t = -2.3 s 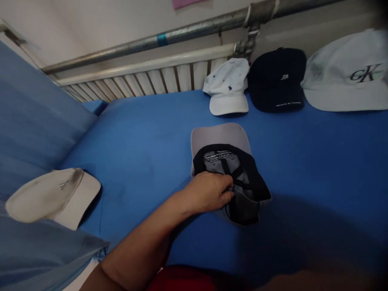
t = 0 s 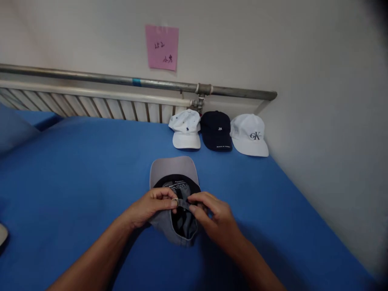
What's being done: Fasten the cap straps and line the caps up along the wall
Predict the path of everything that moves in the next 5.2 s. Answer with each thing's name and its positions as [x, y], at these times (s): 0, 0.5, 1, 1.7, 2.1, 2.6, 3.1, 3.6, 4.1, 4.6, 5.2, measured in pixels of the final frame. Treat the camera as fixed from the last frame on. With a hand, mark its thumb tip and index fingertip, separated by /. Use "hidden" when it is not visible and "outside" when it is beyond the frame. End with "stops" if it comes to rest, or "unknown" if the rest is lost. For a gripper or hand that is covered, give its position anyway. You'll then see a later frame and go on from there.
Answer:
gray baseball cap with red logo: [176, 196] [179, 197] [179, 199] [179, 200] [178, 205] [176, 206] stops
left hand: [178, 202]/[176, 203] [177, 215]/[179, 216] [179, 217]/[178, 219] [173, 225]/[173, 227] [167, 242]/[169, 240] [171, 227]/[171, 225] [176, 217]/[174, 218] [180, 223]/[177, 229] [183, 230]/[179, 233] [187, 230]/[179, 234] [183, 228]/[179, 229]
right hand: [192, 207]/[185, 203] [205, 211]/[196, 204] [204, 213]/[196, 207] [215, 197]/[200, 188] [205, 200]/[193, 195] [207, 217]/[197, 218] [197, 233]/[193, 234] [200, 230]/[189, 226] [194, 226]/[186, 221] [198, 223]/[188, 220] [195, 225]/[187, 221]

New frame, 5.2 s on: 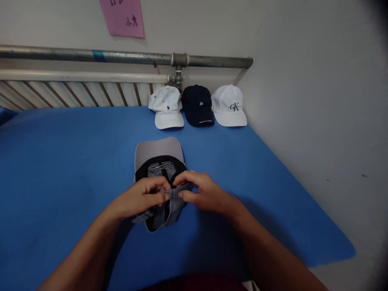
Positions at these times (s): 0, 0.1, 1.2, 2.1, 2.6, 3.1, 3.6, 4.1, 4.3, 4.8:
left hand: [171, 195]/[167, 197] [171, 195]/[167, 197] [173, 195]/[164, 196] [172, 194]/[165, 195] [172, 197]/[170, 195] [171, 193]/[169, 196] [172, 191]/[169, 194] [162, 193]/[162, 194] [159, 196]/[158, 198] [166, 203]/[163, 204]
right hand: [182, 191]/[174, 189] [181, 191]/[175, 190] [185, 182]/[181, 188] [180, 189]/[173, 189] [178, 189]/[178, 194] [185, 187]/[173, 187] [186, 185]/[178, 183] [193, 178]/[182, 176] [191, 178]/[180, 174] [189, 175]/[182, 178]

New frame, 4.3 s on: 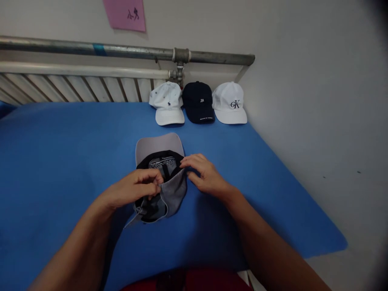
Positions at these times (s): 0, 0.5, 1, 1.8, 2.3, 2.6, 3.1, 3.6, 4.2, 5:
gray baseball cap with red logo: [161, 174] [161, 174] [164, 171] [170, 165] [168, 165] [169, 164] [169, 166] stops
left hand: [159, 189]/[158, 190] [166, 195]/[163, 196] [155, 167]/[158, 168] [144, 177]/[153, 180] [156, 177]/[163, 179] [161, 181]/[162, 189] [151, 169]/[155, 178] [148, 179]/[156, 175] [142, 169]/[149, 168] [144, 172]/[149, 174]
right hand: [191, 172]/[180, 169] [189, 170]/[182, 173] [191, 174]/[183, 177] [206, 160]/[200, 164] [170, 191]/[166, 186] [175, 191]/[171, 190] [184, 187]/[182, 188] [191, 188]/[191, 188] [170, 211]/[167, 217] [189, 186]/[189, 187]

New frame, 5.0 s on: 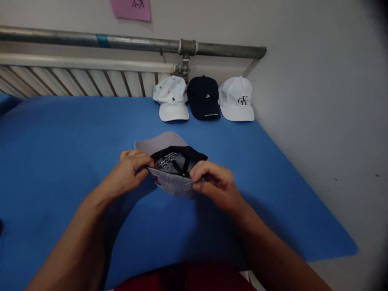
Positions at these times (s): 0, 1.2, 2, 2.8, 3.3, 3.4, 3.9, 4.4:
gray baseball cap with red logo: [173, 165] [177, 167] [174, 165] [178, 154] [180, 153] [181, 153] [181, 155] [178, 160]
left hand: [147, 168]/[153, 170] [160, 174]/[167, 172] [170, 183]/[165, 186] [160, 161]/[157, 166] [159, 156]/[154, 163] [160, 156]/[154, 163] [166, 159]/[160, 169] [176, 167]/[171, 178]
right hand: [194, 184]/[194, 185] [200, 162]/[200, 163] [196, 166]/[195, 169] [209, 159]/[208, 155] [201, 169]/[199, 171] [197, 173]/[194, 176] [181, 184]/[175, 184] [175, 179]/[180, 177]

